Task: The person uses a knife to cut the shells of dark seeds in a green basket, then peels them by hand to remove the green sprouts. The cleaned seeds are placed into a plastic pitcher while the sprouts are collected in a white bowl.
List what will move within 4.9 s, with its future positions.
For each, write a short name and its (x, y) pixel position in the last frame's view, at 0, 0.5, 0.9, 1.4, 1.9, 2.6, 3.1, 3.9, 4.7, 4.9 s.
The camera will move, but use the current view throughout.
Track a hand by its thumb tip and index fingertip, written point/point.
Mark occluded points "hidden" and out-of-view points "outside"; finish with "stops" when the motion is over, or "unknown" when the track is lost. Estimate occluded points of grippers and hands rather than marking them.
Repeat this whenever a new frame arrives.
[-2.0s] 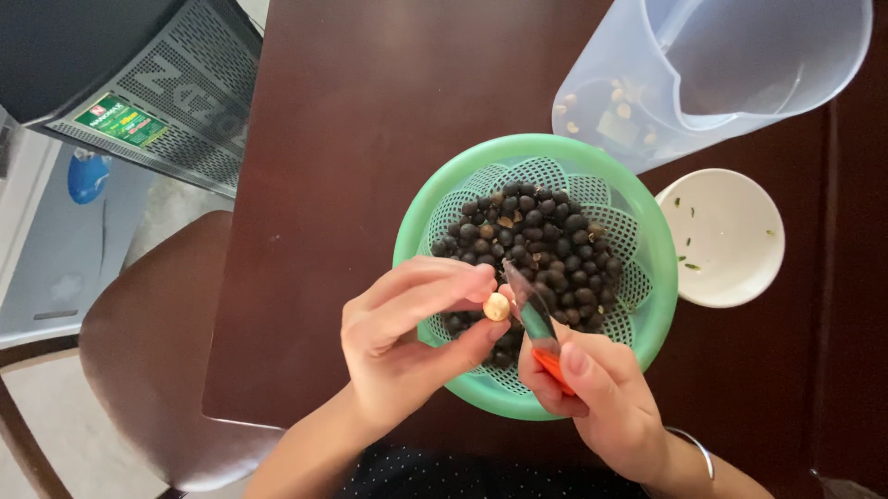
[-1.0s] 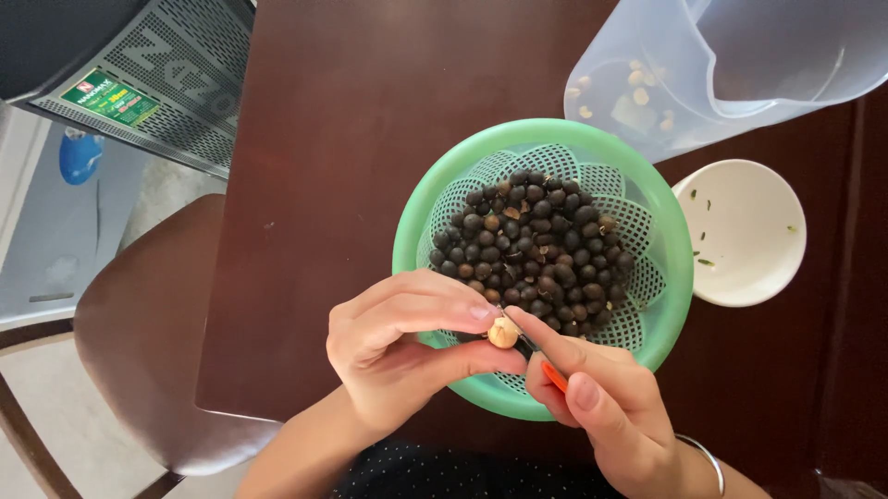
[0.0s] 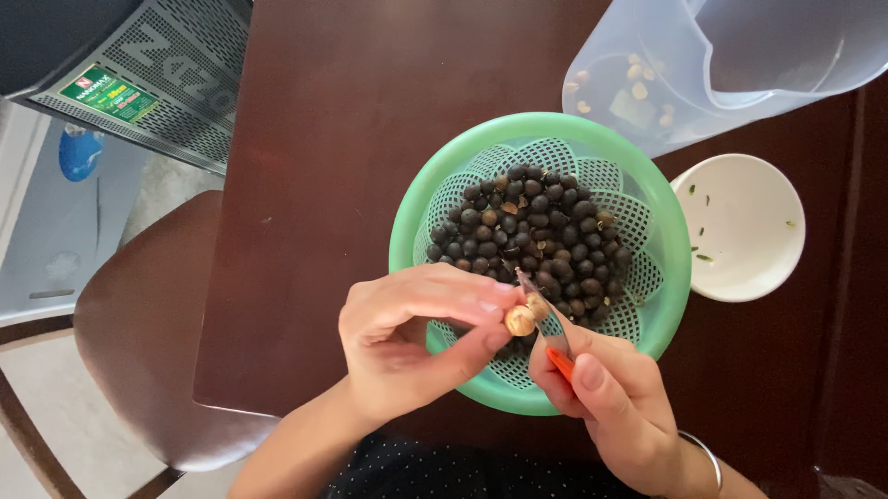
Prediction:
knife with orange handle: (554, 341) (555, 349) (539, 348) (533, 350) (550, 348) (557, 357) (548, 357) (558, 369) (557, 363) (557, 359)
left hand: (498, 335)/(492, 312) (494, 336)/(482, 306) (493, 327)/(487, 293) (495, 338)/(482, 294) (501, 339)/(477, 315) (503, 334)/(470, 303) (509, 350)/(478, 301) (496, 344)/(461, 325) (508, 345)/(444, 345) (508, 335)/(444, 360)
right hand: (584, 357)/(550, 389) (585, 388)/(553, 296) (566, 371)/(528, 290) (557, 380)/(529, 291) (580, 375)/(529, 304) (579, 386)/(541, 292) (571, 384)/(541, 292) (583, 404)/(529, 407) (584, 396)/(552, 420) (582, 388)/(547, 424)

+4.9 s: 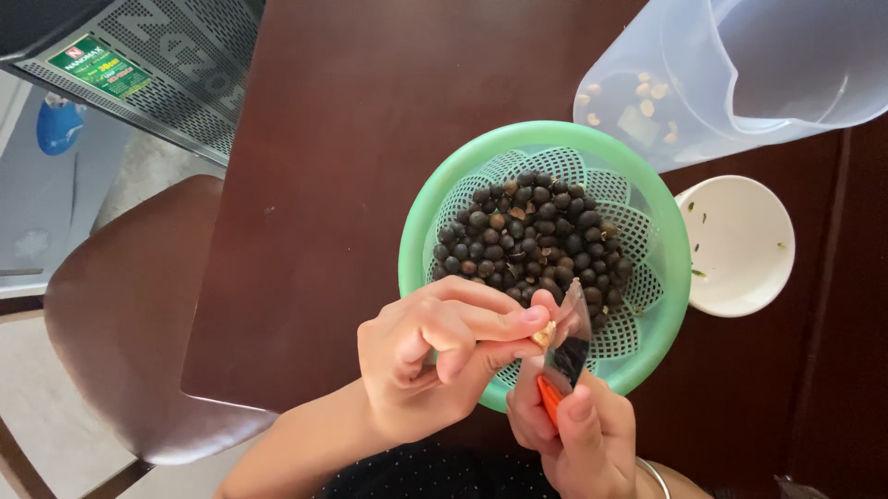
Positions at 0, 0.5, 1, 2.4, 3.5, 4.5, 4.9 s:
knife with orange handle: (562, 366) (563, 350) (557, 374) (587, 355) (573, 352) (556, 346) (565, 344)
pale shelled lotus seed: (542, 334) (542, 321) (546, 346) (560, 331) (549, 332) (545, 320) (548, 320)
left hand: (520, 341)/(458, 363) (527, 324)/(469, 352) (537, 370)/(531, 327) (535, 347)/(545, 311) (516, 339)/(531, 314) (537, 323)/(530, 298) (536, 332)/(530, 302)
right hand: (588, 396)/(548, 430) (595, 373)/(519, 344) (576, 411)/(560, 309) (615, 388)/(554, 308) (602, 382)/(533, 374) (574, 374)/(554, 271) (590, 375)/(536, 300)

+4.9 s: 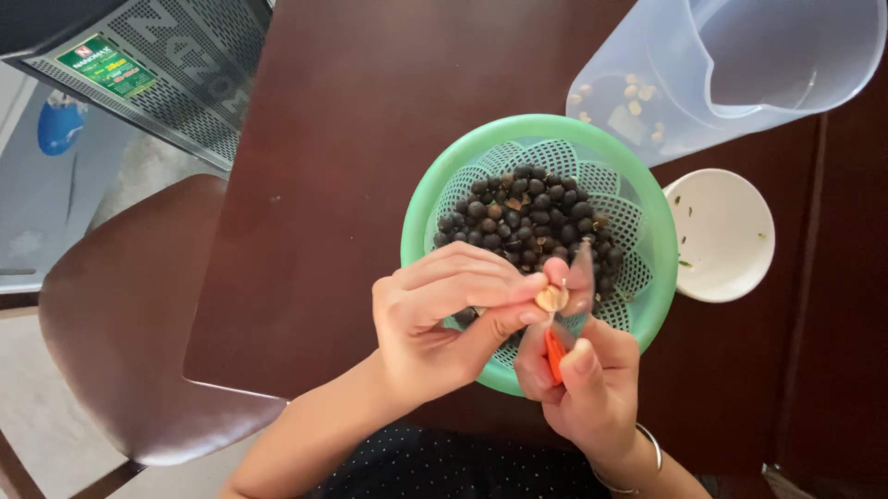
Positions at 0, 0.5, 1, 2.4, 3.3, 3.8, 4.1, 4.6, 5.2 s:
knife with orange handle: (563, 327) (572, 337) (580, 330) (557, 341) (548, 330) (540, 335) (538, 327) (535, 329) (532, 337)
pale shelled lotus seed: (549, 298) (555, 307) (563, 305) (545, 307) (535, 307) (530, 314) (531, 301) stops
left hand: (539, 310)/(534, 280) (542, 323)/(539, 300) (548, 321)/(544, 288) (538, 327)/(536, 301) (519, 298)/(520, 291) (517, 302)/(519, 295) (526, 299)/(525, 277) (524, 302)/(520, 287) (526, 311)/(519, 289)
right hand: (587, 353)/(536, 289) (595, 370)/(565, 286) (603, 363)/(569, 276) (580, 377)/(534, 295) (576, 358)/(508, 345) (568, 358)/(508, 302) (567, 350)/(518, 274) (562, 354)/(517, 267) (555, 361)/(514, 276)

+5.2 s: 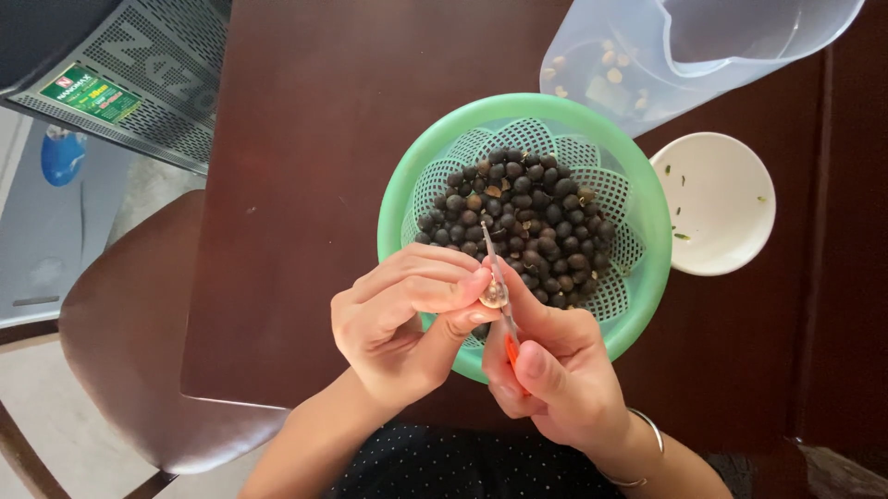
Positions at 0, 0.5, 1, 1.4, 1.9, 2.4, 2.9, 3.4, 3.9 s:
knife with orange handle: (509, 327) (522, 315) (515, 319) (514, 330) (529, 313) (533, 326) (520, 322) (525, 329) (569, 288)
pale shelled lotus seed: (494, 294) (500, 287) (496, 294) (497, 300) (502, 286) (494, 289) (493, 300) (499, 313) (484, 330)
left hand: (494, 302)/(482, 280) (505, 294)/(487, 276) (490, 289)/(482, 271) (485, 295)/(482, 284) (493, 288)/(482, 261) (496, 311)/(484, 265) (498, 313)/(477, 273) (500, 321)/(479, 285) (495, 347)/(481, 306)
right hand: (532, 351)/(490, 266) (551, 325)/(487, 270) (544, 334)/(488, 262) (542, 353)/(487, 266) (555, 336)/(499, 266) (563, 347)/(505, 366) (549, 344)/(494, 270) (550, 351)/(495, 275) (575, 333)/(525, 237)

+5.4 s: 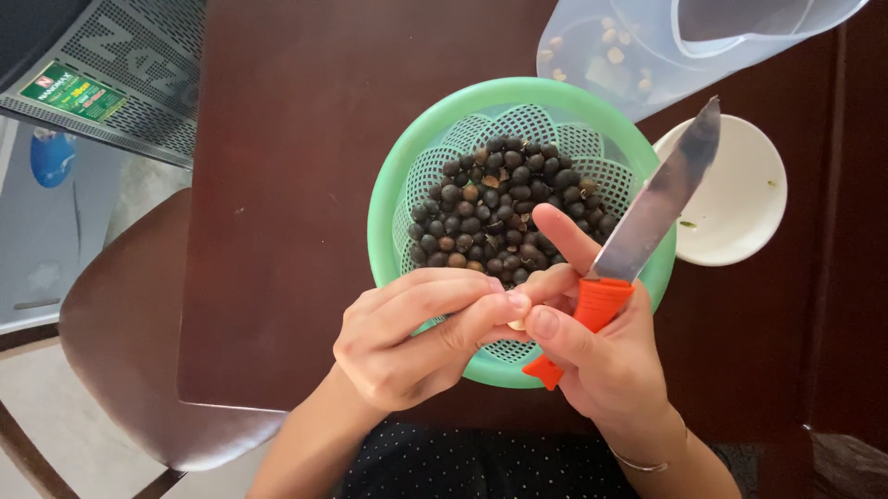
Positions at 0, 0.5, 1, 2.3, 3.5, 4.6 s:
knife with orange handle: (622, 256) (529, 327) (517, 323) (528, 315) (526, 329) (510, 301)
pale shelled lotus seed: (518, 319) (491, 294) (490, 296) (504, 289) (502, 304) (485, 277)
left hand: (520, 324)/(511, 291) (487, 304)/(471, 270) (487, 296)/(472, 273) (477, 284)/(484, 266) (493, 295)/(484, 274) (477, 268)/(463, 257)
right hand: (541, 320)/(546, 220) (553, 345)/(499, 264) (547, 344)/(495, 267) (551, 339)/(500, 273) (546, 358)/(503, 271) (546, 322)/(477, 236)

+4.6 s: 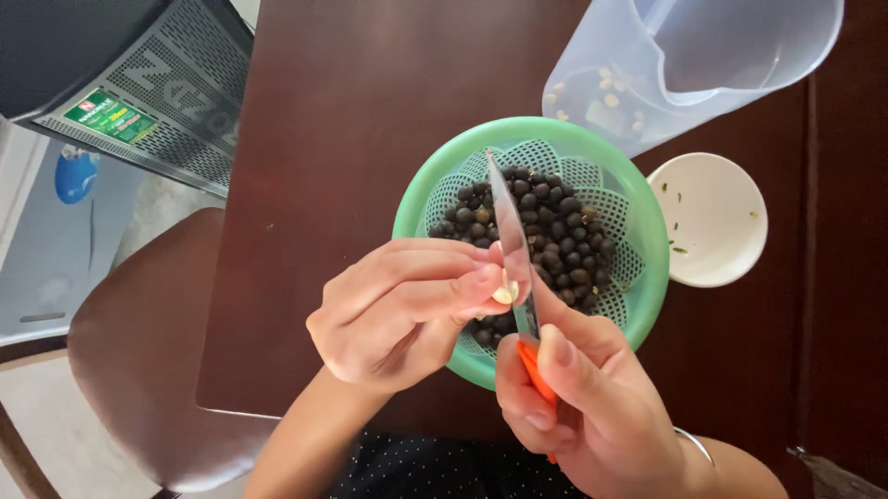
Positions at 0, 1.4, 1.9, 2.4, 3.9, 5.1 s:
knife with orange handle: (524, 313) (504, 276) (477, 285) (453, 287) (579, 193) outside
pale shelled lotus seed: (505, 290) (471, 251) (455, 267) (458, 259) (484, 264) (768, 132)
left hand: (497, 282)/(487, 272) (467, 262)/(453, 234) (454, 273)/(442, 246) (445, 274)/(430, 244) (463, 268)/(477, 237) (720, 110)/(788, 31)
right hand: (558, 333)/(493, 255) (545, 289)/(464, 263) (531, 308)/(455, 252) (483, 329)/(465, 236) (514, 273)/(520, 161) (799, 140)/(842, 49)

